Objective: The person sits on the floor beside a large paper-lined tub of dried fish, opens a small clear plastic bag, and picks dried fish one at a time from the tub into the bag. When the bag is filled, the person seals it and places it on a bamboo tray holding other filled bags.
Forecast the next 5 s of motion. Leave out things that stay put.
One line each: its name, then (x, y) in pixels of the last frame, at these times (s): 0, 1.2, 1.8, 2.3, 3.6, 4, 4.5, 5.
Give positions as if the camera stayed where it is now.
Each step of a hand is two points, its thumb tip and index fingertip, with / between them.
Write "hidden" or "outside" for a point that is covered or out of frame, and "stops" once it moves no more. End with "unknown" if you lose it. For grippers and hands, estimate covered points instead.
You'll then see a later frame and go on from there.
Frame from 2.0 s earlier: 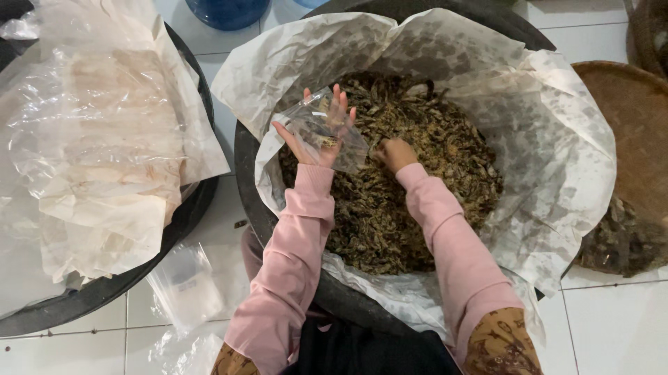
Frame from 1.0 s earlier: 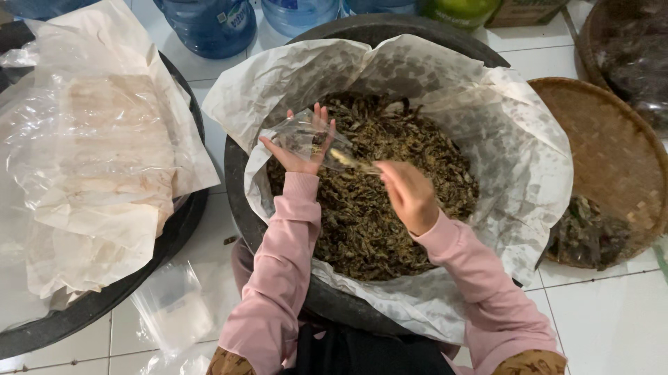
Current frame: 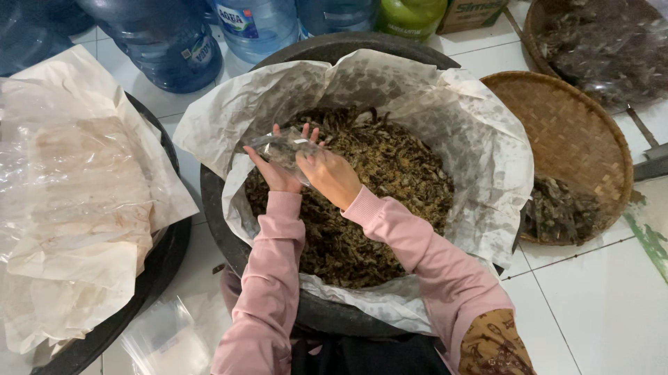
small clear plastic bag: (282, 153) (290, 158) (283, 159) (283, 160) (310, 159) (314, 159) (311, 159) (321, 151)
left hand: (244, 150)/(277, 123) (240, 150)/(275, 126) (230, 155)/(263, 124) (230, 156)/(262, 126) (260, 152)/(297, 121) (269, 152)/(307, 121) (278, 142)/(307, 125) (306, 140)/(321, 135)
right hand: (313, 159)/(310, 152) (344, 181)/(330, 182) (354, 212)/(350, 210) (334, 236)/(336, 221) (325, 191)/(325, 176) (319, 197)/(311, 183) (321, 189)/(314, 176) (320, 184)/(322, 174)

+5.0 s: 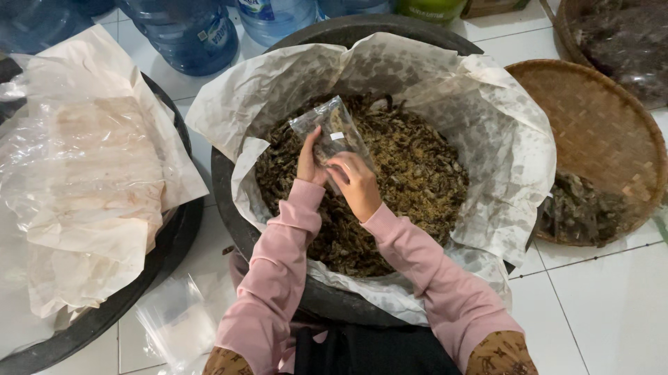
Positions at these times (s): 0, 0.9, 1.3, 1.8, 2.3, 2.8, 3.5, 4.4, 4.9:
small clear plastic bag: (332, 138) (339, 155) (337, 159) (339, 158) (336, 156) (329, 152) (340, 150) (348, 148) (335, 152)
small dried fish: hidden hidden hidden hidden hidden (382, 147) (347, 155) hidden hidden
left hand: (317, 126)/(333, 121) (320, 130)/(330, 131) (316, 131)/(334, 129) (315, 131)/(331, 130) (313, 129)/(328, 126) (301, 131)/(315, 127) (317, 134)/(335, 129) (328, 137)/(348, 132) (309, 138)/(329, 128)
right hand: (330, 171)/(332, 161) (403, 188)/(397, 183) (398, 175)/(388, 169) (385, 180)/(386, 178) (384, 183)/(384, 182) (388, 152)/(386, 151) (373, 176)/(358, 159) (363, 165)/(363, 155) (384, 156)/(381, 149)

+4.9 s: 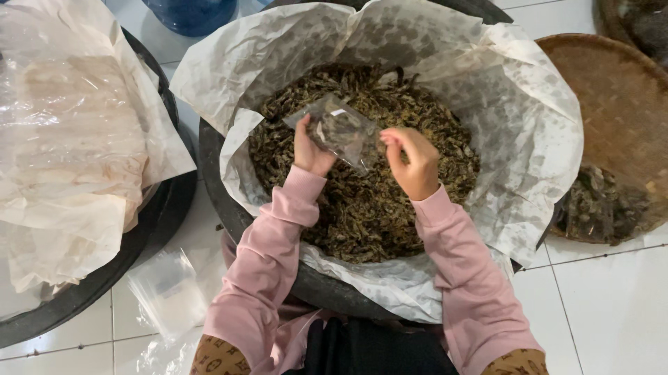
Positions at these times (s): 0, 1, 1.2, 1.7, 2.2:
small clear plastic bag: (335, 130) (325, 121) (322, 120) (342, 121) (347, 118)
small dried fish: hidden (370, 142) (378, 139) (365, 121) (359, 114)
left hand: (308, 113)/(330, 104) (288, 104)/(311, 91) (287, 104)/(310, 93) (309, 107)/(333, 98) (319, 111)/(346, 105)
right hand: (387, 138)/(384, 130) (370, 164)/(370, 151) (394, 141)/(396, 135) (381, 137)/(384, 127) (383, 127)/(395, 115)

